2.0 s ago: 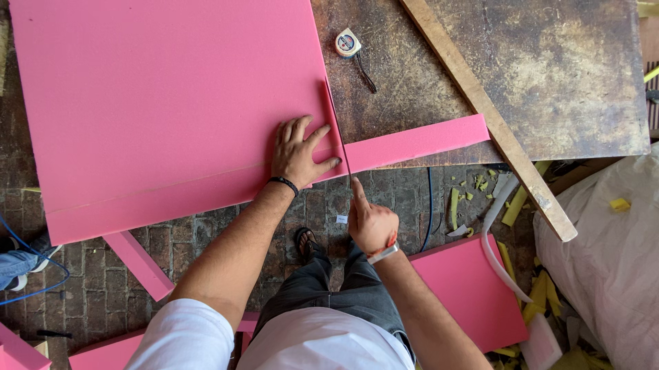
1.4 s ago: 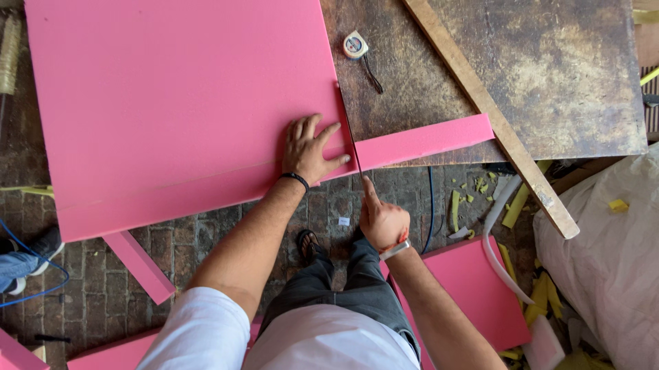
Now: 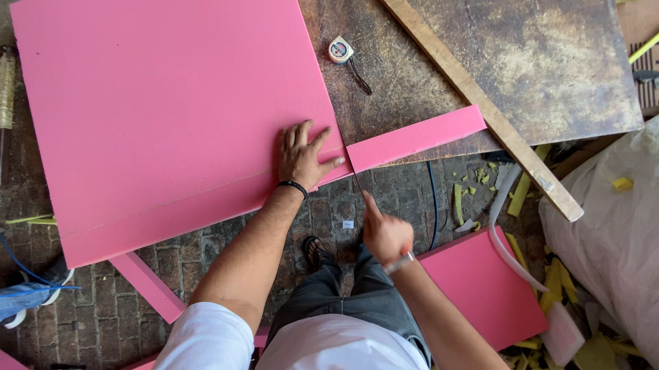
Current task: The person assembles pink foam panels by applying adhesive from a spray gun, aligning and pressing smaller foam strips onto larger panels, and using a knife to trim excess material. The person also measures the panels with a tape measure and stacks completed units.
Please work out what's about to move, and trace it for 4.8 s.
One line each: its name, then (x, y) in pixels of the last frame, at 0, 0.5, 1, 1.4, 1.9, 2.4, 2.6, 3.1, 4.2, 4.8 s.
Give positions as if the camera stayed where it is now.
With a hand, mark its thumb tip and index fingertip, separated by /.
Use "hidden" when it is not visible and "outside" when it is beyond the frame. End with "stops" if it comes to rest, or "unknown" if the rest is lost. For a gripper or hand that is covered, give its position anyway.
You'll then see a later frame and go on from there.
short pink foam block: (416, 138) (416, 138) (416, 138) (416, 138) (407, 145) (424, 85) (432, 58) (440, 80) stops
long metal saw blade: (356, 180) (360, 198) (359, 202) (357, 209) (413, 218) (510, 140) (526, 140) (511, 130) (378, 129) (378, 129)
left hand: (344, 161)/(329, 127) (337, 167)/(352, 156) (335, 170)/(350, 156) (333, 171)/(346, 158) (351, 180)/(345, 162) (388, 95)/(381, 98) (402, 68)/(393, 74) (372, 156)/(373, 147) (311, 193)/(281, 153) (287, 199)/(243, 154)
right hand: (364, 212)/(365, 190) (368, 228)/(368, 206) (362, 231)/(363, 209) (364, 249)/(364, 223) (428, 286)/(433, 260) (470, 215)/(490, 194) (478, 211)/(497, 191) (478, 200)/(495, 175) (321, 183)/(333, 166) (314, 178)/(315, 133)

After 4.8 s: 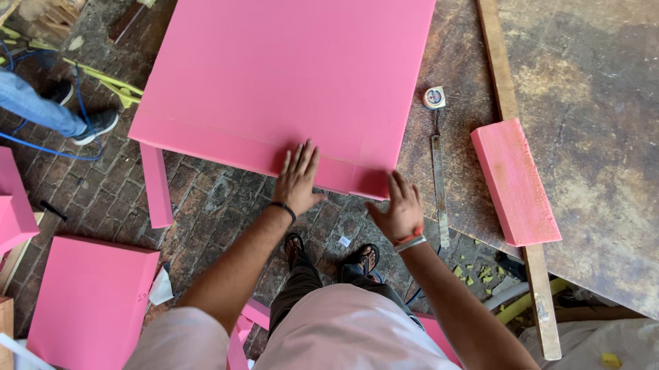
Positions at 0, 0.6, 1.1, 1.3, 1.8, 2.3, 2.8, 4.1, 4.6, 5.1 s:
large pink foam panel with glued edge strip: (288, 77) (287, 79) (291, 72) (297, 74) (304, 72) (298, 67) (304, 68) outside outside (25, 364)
left hand: (326, 200)/(316, 144) (337, 179)/(340, 139) (262, 182)/(260, 119) (266, 165)/(271, 122) (267, 167)/(266, 115) (271, 170)/(230, 163) (282, 150)/(296, 163) (5, 207)/outside outside outside
right hand: (362, 199)/(387, 164) (334, 181)/(348, 146) (278, 186)/(298, 127) (276, 182)/(294, 127) (284, 179)/(298, 125) (378, 107)/(396, 91) (399, 76)/(391, 95) outside outside outside

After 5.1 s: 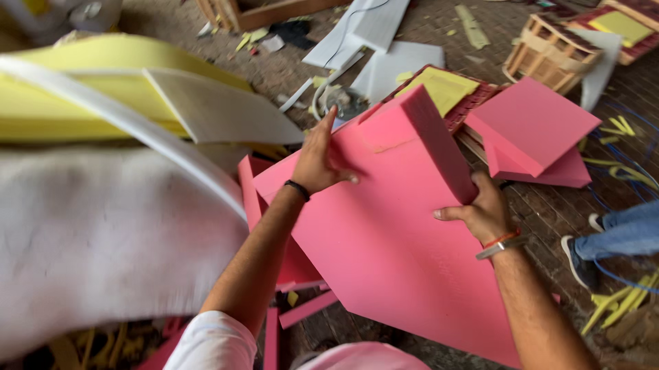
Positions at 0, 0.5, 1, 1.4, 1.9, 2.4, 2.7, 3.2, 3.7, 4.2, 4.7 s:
large pink foam panel with glued edge strip: (407, 226) (422, 236) (363, 226) (290, 229) stops
left hand: (356, 185)/(326, 109) (358, 197)/(341, 167) (290, 252)/(277, 246) (315, 239)/(310, 235) (427, 221)/(440, 231) (523, 227)/(534, 259) (548, 230)/(553, 244) (520, 174)/(536, 195) (522, 135)/(530, 149) (542, 131)/(558, 135) (464, 180)/(474, 189)
right hand: (437, 214)/(457, 184) (452, 216)/(474, 195) (338, 193)/(361, 176) (336, 202)/(335, 202) (465, 230)/(427, 217) (524, 262)/(529, 232) (563, 240)/(534, 229) (540, 194)/(524, 187) (541, 158)/(518, 154) (570, 148)/(546, 152) (492, 193)/(488, 202)

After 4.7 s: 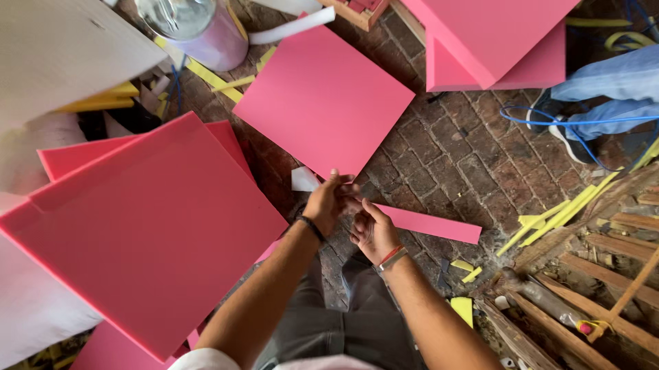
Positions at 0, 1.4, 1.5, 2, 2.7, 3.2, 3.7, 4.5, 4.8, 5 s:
plain square pink foam panel: (324, 103) (326, 112) (321, 104) (362, 159) outside outside outside outside outside outside
left hand: (332, 169)/(350, 179) (293, 217)/(299, 220) (292, 219)/(298, 222) (285, 186)/(285, 201) (340, 321)/(360, 314) outside outside outside outside (304, 341)/(306, 338)
right hand: (366, 197)/(360, 211) (343, 170)/(344, 168) (347, 161)/(347, 161) (369, 211)/(384, 212) outside outside outside outside outside outside

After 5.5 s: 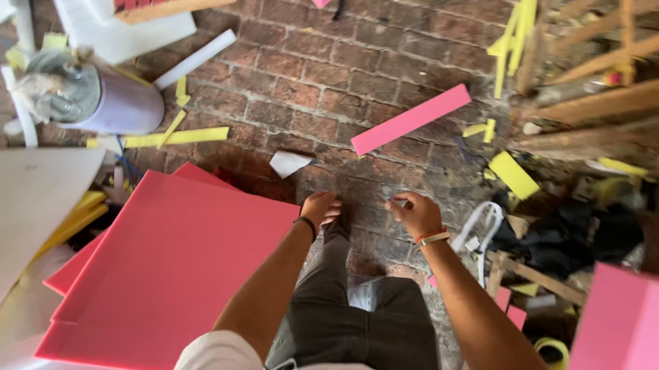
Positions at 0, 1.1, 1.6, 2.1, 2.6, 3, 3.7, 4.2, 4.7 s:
long pink foam strip: (411, 119) (416, 115) (432, 127) outside outside outside outside outside outside
left hand: (333, 195)/(336, 195) (318, 163)/(320, 162) (352, 215)/(355, 212) (450, 183)/(451, 184) outside outside outside outside outside
right hand: (391, 207)/(395, 202) (361, 137)/(379, 148) (405, 189)/(423, 180) outside outside outside outside outside outside

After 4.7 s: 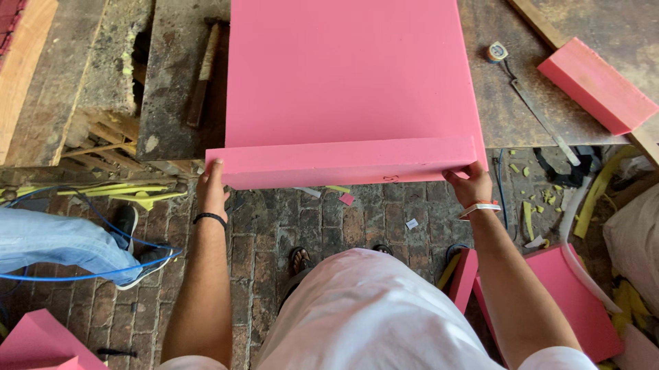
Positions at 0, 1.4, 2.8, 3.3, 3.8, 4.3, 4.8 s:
left hand: (218, 156)/(219, 159) (217, 154)/(214, 156) (216, 158)/(203, 167) (249, 149)/(212, 132) (337, 160)/(320, 139) stops
right hand: (440, 167)/(452, 156) (443, 162)/(449, 157) (445, 164)/(452, 165) (445, 162)/(467, 141) (347, 162)/(364, 135) (346, 161)/(363, 135) (356, 165)/(371, 131)

